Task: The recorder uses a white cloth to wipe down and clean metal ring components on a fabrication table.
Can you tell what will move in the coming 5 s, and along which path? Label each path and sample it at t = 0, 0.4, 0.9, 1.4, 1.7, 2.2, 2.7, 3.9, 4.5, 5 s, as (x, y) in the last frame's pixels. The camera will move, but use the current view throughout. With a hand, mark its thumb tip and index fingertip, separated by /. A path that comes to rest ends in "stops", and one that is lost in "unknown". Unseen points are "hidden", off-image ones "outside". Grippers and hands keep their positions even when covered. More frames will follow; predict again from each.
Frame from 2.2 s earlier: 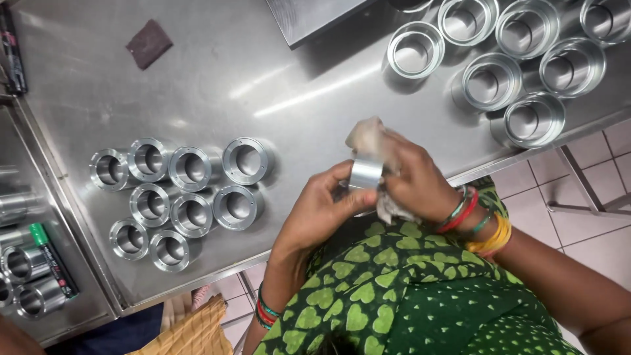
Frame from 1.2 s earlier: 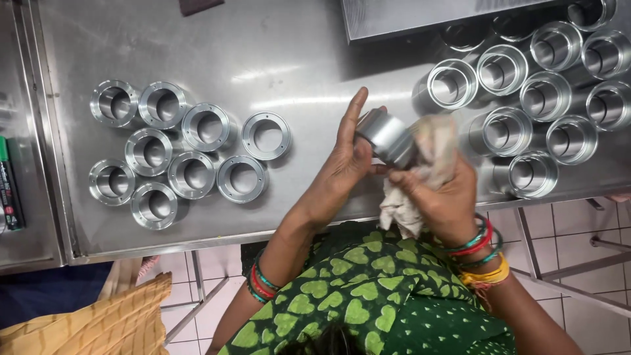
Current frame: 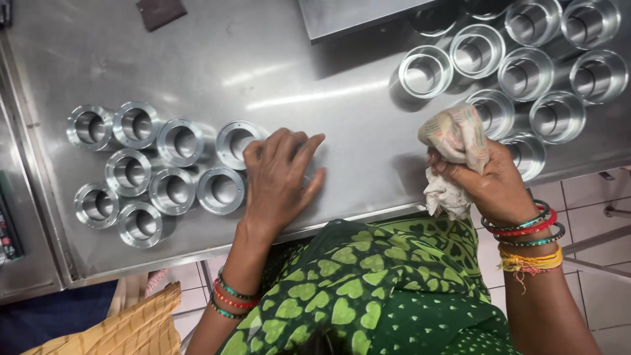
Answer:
white cloth: (454, 153) (444, 161) (368, 159) (376, 149) (402, 166) (395, 158) (374, 193) (455, 145) (395, 161) (405, 164)
metal ring: (426, 72) (426, 72) (359, 164) (368, 171) (383, 155) (355, 137) (354, 150) (273, 103) stops
metal ring: (434, 18) (434, 18) (434, 18) (434, 18) (434, 18) (434, 18) (434, 18) (372, 115) (384, 167) (377, 157)
left hand: (322, 176)/(322, 136) (405, 130)/(435, 88) (374, 176)/(370, 152) (385, 193)/(372, 183) (384, 198)/(376, 179) (337, 133)/(334, 86) (378, 171)/(349, 79) (382, 144)/(377, 125) (385, 199)/(382, 179) (383, 193)/(371, 172)
right hand: (441, 167)/(435, 149) (430, 164)/(418, 152) (368, 167)/(370, 153) (384, 168)/(385, 145) (390, 163)/(381, 144) (369, 171)/(382, 135) (363, 205)/(354, 187) (438, 149)/(442, 123) (381, 170)/(367, 149) (390, 162)/(382, 146)

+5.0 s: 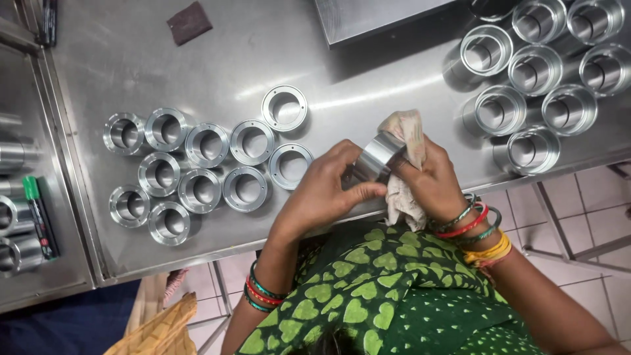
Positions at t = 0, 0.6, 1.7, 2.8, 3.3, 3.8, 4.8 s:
white cloth: (406, 166) (373, 160) (464, 145) (376, 154) (356, 158) (356, 151) (561, 75)
metal ring: (284, 108) (284, 108) (261, 112) (158, 122) (130, 101) (140, 79) (140, 79)
metal ring: (379, 157) (354, 153) (305, 136) (183, 160) (151, 143) (183, 133) (147, 122)
metal ring: (124, 133) (124, 133) (124, 133) (56, 150) (24, 121) (55, 110) (55, 110)
metal ring: (166, 129) (166, 129) (166, 129) (54, 117) (42, 79) (101, 60) hidden
metal ring: (207, 145) (207, 145) (207, 145) (90, 150) (51, 121) hidden hidden
metal ring: (251, 142) (251, 142) (230, 153) (128, 162) (90, 146) hidden hidden
metal ring: (160, 174) (160, 174) (160, 174) (68, 190) (49, 171) hidden hidden
metal ring: (199, 190) (199, 190) (199, 190) (116, 205) (97, 193) hidden hidden
metal ring: (245, 188) (245, 188) (245, 188) (134, 251) (120, 244) (139, 236) (139, 236)
metal ring: (129, 206) (129, 206) (129, 206) (57, 233) (55, 216) hidden hidden
metal ring: (169, 223) (169, 223) (169, 223) (100, 252) (96, 241) hidden hidden
metal ring: (605, 68) (605, 68) (605, 68) (605, 68) (605, 68) (605, 68) (594, 75)
left hand: (385, 192)/(374, 173) (341, 127)/(355, 102) (316, 140)/(289, 111) (184, 166)/(170, 128) (155, 152)/(147, 109) (188, 132)/(153, 88) outside
right hand: (392, 164)/(384, 149) (387, 176)/(368, 158) (451, 151)/(449, 126) (368, 162)/(362, 145) (348, 164)/(343, 148) (337, 160)/(339, 146) (552, 104)/(575, 63)

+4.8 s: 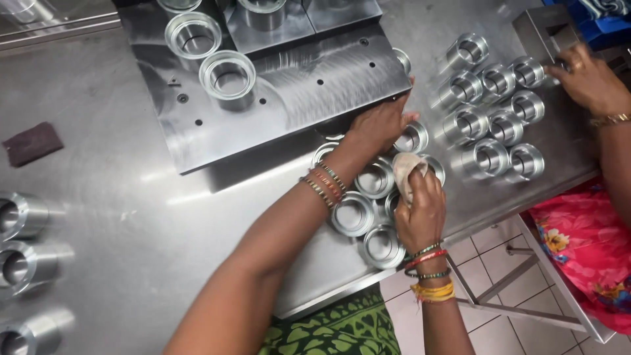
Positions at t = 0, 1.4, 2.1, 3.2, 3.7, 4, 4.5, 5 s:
white cloth: (407, 173) (352, 211) (420, 143) hidden hidden hidden (294, 162) (328, 196)
metal ring: (328, 158) (244, 200) (92, 270) stops
metal ring: (352, 214) (290, 253) (177, 324) (177, 324) (177, 324) (177, 324) (177, 324) (135, 333)
metal ring: (384, 247) (332, 277) (218, 334) stops
metal ring: (375, 177) (324, 223) (218, 273) stops
metal ring: (428, 173) (401, 221) (308, 258) stops
metal ring: hidden hidden (181, 263) (138, 272) stops
metal ring: (410, 137) (352, 188) (258, 247) stops
metal ring: hidden (267, 152) (135, 217) stops
metal ring: hidden (351, 142) (263, 189) (243, 201) stops
metal ring: hidden hidden hidden hidden hidden hidden (229, 194) (188, 230)
left hand: (418, 113)/(407, 81) (343, 177)/(348, 138) (269, 184)/(262, 152) (281, 143)/(284, 141) (263, 154)/(266, 154) (250, 158)/(246, 167) (275, 183)/(261, 149) (198, 308)/(220, 292)
right hand: (408, 194)/(413, 163) (339, 226)/(360, 201) (417, 156)/(418, 135) (343, 110)/(346, 103) (327, 101)/(327, 85) (330, 131)/(333, 125) (321, 177)/(291, 166) (309, 197)/(309, 169)

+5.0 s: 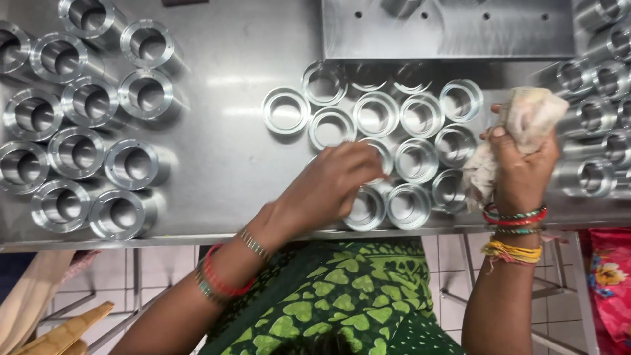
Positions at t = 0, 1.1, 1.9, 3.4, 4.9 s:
white cloth: (518, 133) (330, 176) (349, 186) (307, 213) (318, 225)
metal ring: (325, 173) (316, 185) (318, 172) (245, 169) (310, 169)
left hand: (352, 182)/(384, 175) (330, 202)/(332, 187) (326, 210)/(320, 188) (251, 182)/(249, 98) (334, 207)/(321, 130)
right hand: (494, 128)/(511, 102) (321, 194)/(324, 172) (334, 180)/(323, 159) (315, 236)/(295, 214) (308, 168)/(308, 143)

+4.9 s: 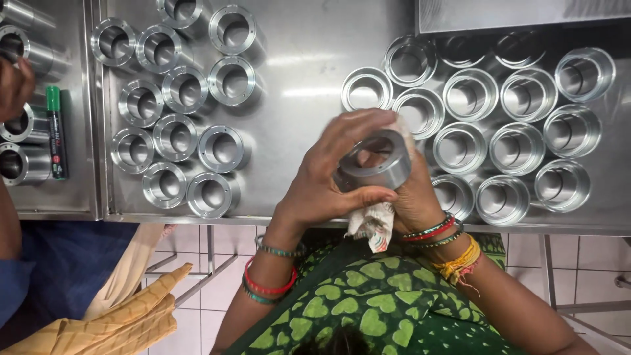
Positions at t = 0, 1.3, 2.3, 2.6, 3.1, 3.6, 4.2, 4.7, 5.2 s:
white cloth: (375, 217) (416, 112) (422, 82) (403, 109) (410, 137) (373, 136) (402, 199) (389, 93) (382, 91)
metal ring: (375, 161) (359, 101) (358, 61) (342, 92) (354, 109) (337, 109) (366, 135) (387, 146) (390, 148)
left hand: (396, 202)/(390, 119) (338, 125)/(326, 79) (334, 85)/(316, 28) (346, 75)/(339, 46) (371, 115)/(352, 69) (308, 92)/(329, 52) (385, 176)/(336, 64) (409, 198)/(379, 93) (407, 197)/(387, 99)
right hand: (368, 156)/(368, 130) (383, 133)/(391, 104) (380, 108)/(393, 71) (357, 132)/(380, 92) (357, 150)/(375, 115) (367, 149)/(354, 129) (394, 192)/(387, 191) (394, 129)/(383, 95) (385, 132)/(384, 96)

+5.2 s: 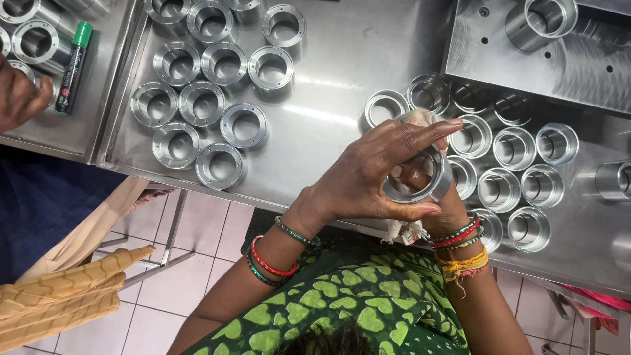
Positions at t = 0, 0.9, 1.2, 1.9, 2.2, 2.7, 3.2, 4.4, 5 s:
white cloth: (419, 123) (323, 139) (431, 164) (403, 161) (409, 194) (418, 211) (435, 178) (562, 189) (499, 207)
metal ring: (386, 110) (386, 110) (416, 117) (387, 181) (401, 179) (411, 176) (402, 146) (340, 171) (292, 155)
metal ring: (417, 175) (316, 124) (321, 109) stops
metal ring: (439, 225) (439, 225) (439, 225) (439, 225) (439, 225) (439, 225) (439, 225) (439, 225) (384, 192)
left hand: (435, 220)/(447, 128) (309, 123)/(314, 102) (402, 136)/(414, 120) (393, 198)/(393, 180) (408, 204)/(406, 186) (417, 214)/(415, 195) (388, 165)/(394, 108) (359, 185)/(360, 147) (390, 218)/(403, 211)
right hand: (417, 160)/(415, 129) (334, 168)/(327, 134) (426, 149)/(425, 132) (402, 170)/(402, 155) (402, 186)/(396, 152) (407, 179)/(395, 166) (413, 180)/(423, 150) (562, 171)/(573, 163) (493, 192)/(496, 179)

